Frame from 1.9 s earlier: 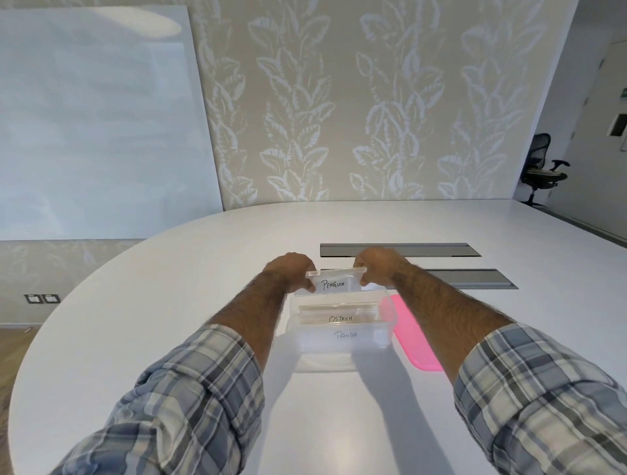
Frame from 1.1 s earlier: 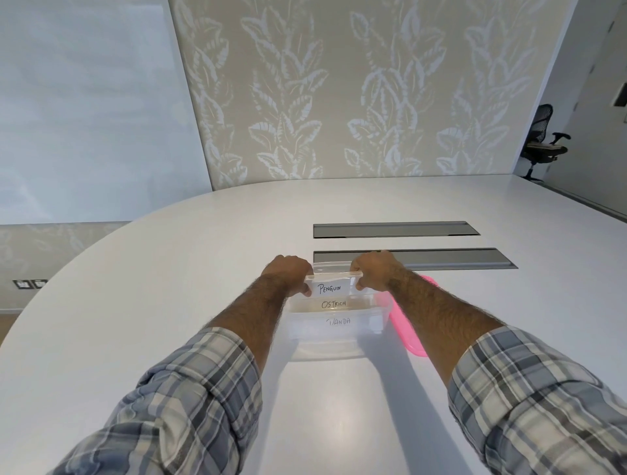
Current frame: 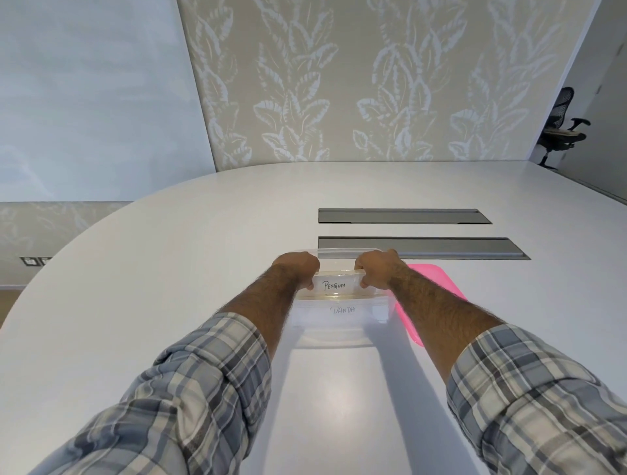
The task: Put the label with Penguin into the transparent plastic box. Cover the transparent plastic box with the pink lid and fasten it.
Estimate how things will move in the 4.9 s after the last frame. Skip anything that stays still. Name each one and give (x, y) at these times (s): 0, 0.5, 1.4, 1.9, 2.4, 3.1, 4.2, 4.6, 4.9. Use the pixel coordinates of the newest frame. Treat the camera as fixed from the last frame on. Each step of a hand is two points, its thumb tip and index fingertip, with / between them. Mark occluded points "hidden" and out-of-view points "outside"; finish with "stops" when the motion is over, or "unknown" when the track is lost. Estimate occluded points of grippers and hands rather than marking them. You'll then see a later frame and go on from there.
pink plastic lid: (433, 290) (433, 290) (433, 290) (433, 290) (433, 290) (431, 301) (453, 287) (446, 265) (412, 263)
left hand: (307, 285)/(309, 270) (319, 268)/(320, 257) (346, 270)/(340, 241) (387, 309)/(384, 272) (449, 340)/(433, 328) (447, 323)/(422, 309) (442, 297)/(433, 278) (415, 262)/(415, 251) (375, 246)/(383, 241)
right hand: (362, 283)/(358, 267) (362, 267)/(361, 261) (376, 267)/(389, 245) (421, 297)/(432, 284) (469, 305)/(465, 291) (474, 318)/(472, 306) (475, 299)/(479, 293) (479, 262)/(488, 251) (454, 241)/(466, 233)

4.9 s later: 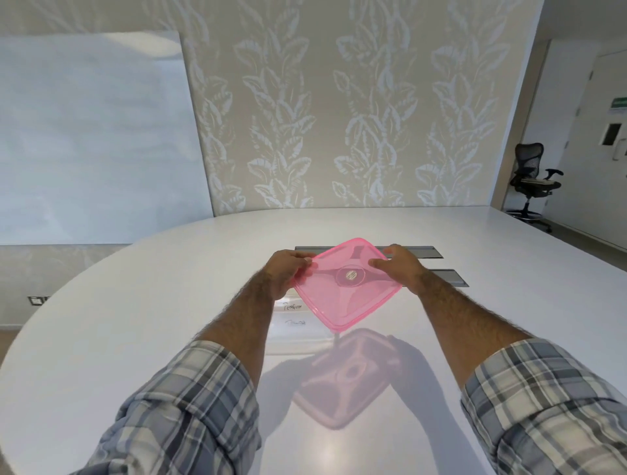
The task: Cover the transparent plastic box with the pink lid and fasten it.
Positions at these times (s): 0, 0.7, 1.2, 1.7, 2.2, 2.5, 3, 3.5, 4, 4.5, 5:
pink plastic lid: (348, 282) (294, 259) (291, 264) (296, 281) (295, 286) (295, 288) (294, 291) (295, 292) (293, 291) (293, 292) (292, 282)
left hand: (309, 265)/(316, 261) (248, 249)/(249, 253) (247, 257)/(241, 254) (252, 277)/(249, 277) (251, 280)/(249, 280) (252, 281)/(250, 284) (250, 284)/(249, 289) (250, 284)/(248, 295) (258, 287)/(246, 297) (261, 289)/(250, 300) (252, 275)/(253, 298)
right hand: (370, 261)/(383, 257) (338, 256)/(340, 254) (332, 260)/(340, 261) (331, 271)/(336, 274) (331, 279)/(333, 280) (331, 282)/(332, 283) (334, 285)/(333, 286) (333, 281)/(339, 288) (317, 286)/(338, 290) (315, 293)/(333, 297) (319, 274)/(333, 291)

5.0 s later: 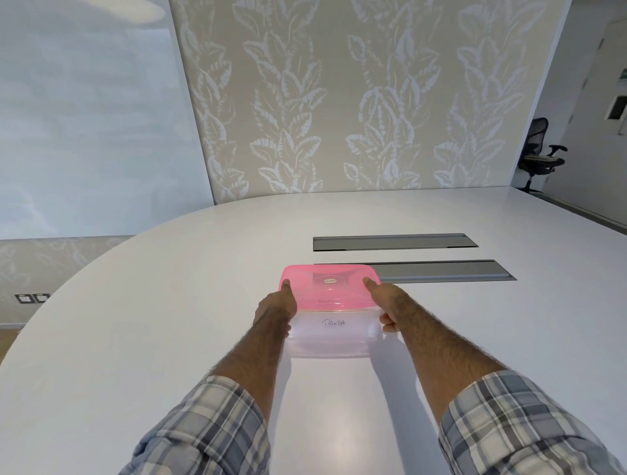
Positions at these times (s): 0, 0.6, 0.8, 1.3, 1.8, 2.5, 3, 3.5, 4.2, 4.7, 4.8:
left hand: (285, 280)/(284, 306) (290, 286)/(283, 292) (292, 285)/(280, 296) (284, 297)/(282, 299) (283, 288)/(279, 296) (283, 280)/(278, 285) (293, 269)/(289, 274) (292, 265)/(287, 274) (288, 265)/(291, 274) (290, 261)/(290, 271) (294, 260)/(290, 270)
right hand: (365, 278)/(378, 294) (366, 284)/(377, 288) (366, 286)/(377, 289) (366, 294)/(381, 294) (368, 288)/(380, 292) (377, 279)/(379, 285) (376, 277)/(376, 280) (376, 272)/(377, 274) (366, 269)/(371, 273) (365, 262)/(368, 269) (363, 261)/(369, 270)

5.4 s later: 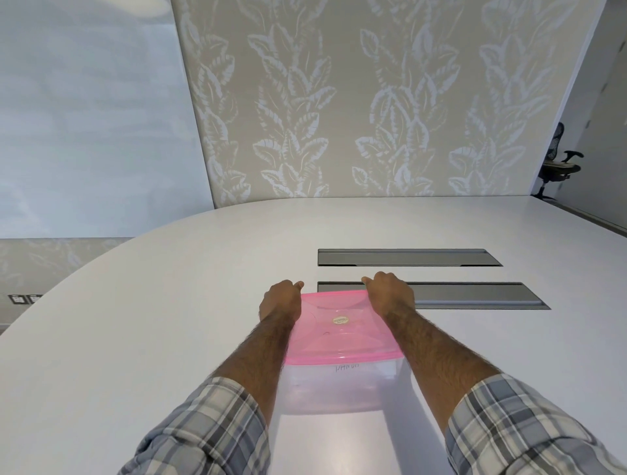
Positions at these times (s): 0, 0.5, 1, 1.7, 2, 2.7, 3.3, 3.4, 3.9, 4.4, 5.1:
left hand: (297, 283)/(291, 296) (298, 282)/(291, 296) (291, 285)/(285, 294) (290, 283)/(287, 297) (296, 281)/(288, 295) (286, 295)/(286, 304) (305, 284)/(288, 301) (307, 282)/(288, 301) (289, 294)/(283, 301) (292, 286)/(285, 296) (288, 305)/(281, 310)
right hand: (368, 274)/(378, 288) (377, 276)/(382, 288) (374, 279)/(381, 292) (375, 279)/(381, 295) (375, 280)/(381, 293) (374, 280)/(380, 296) (384, 284)/(391, 302) (395, 295)/(402, 313) (397, 302)/(405, 325) stops

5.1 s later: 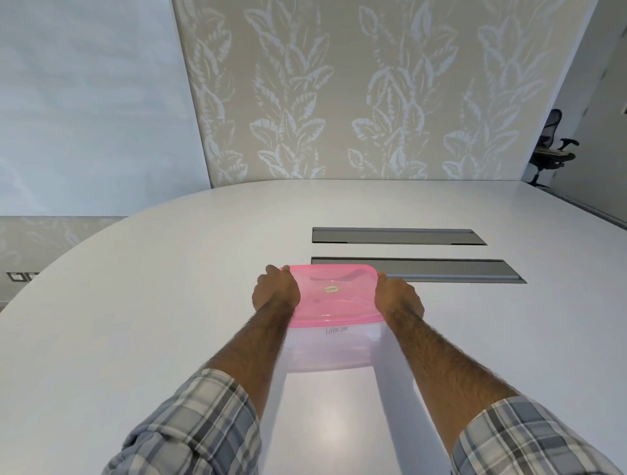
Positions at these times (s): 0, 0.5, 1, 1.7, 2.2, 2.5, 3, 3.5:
left hand: (283, 273)/(277, 278) (279, 268)/(279, 272) (287, 253)/(277, 269) (281, 265)/(281, 271) (287, 249)/(279, 257) (309, 270)/(291, 261) (319, 277)/(303, 260) (323, 272)/(305, 251)
right hand: (387, 274)/(392, 290) (370, 265)/(367, 272) (365, 258)/(365, 272) (365, 260)/(368, 271) (364, 260)/(366, 274) (360, 257)/(365, 269) (338, 279)/(354, 263) (333, 275)/(354, 255)

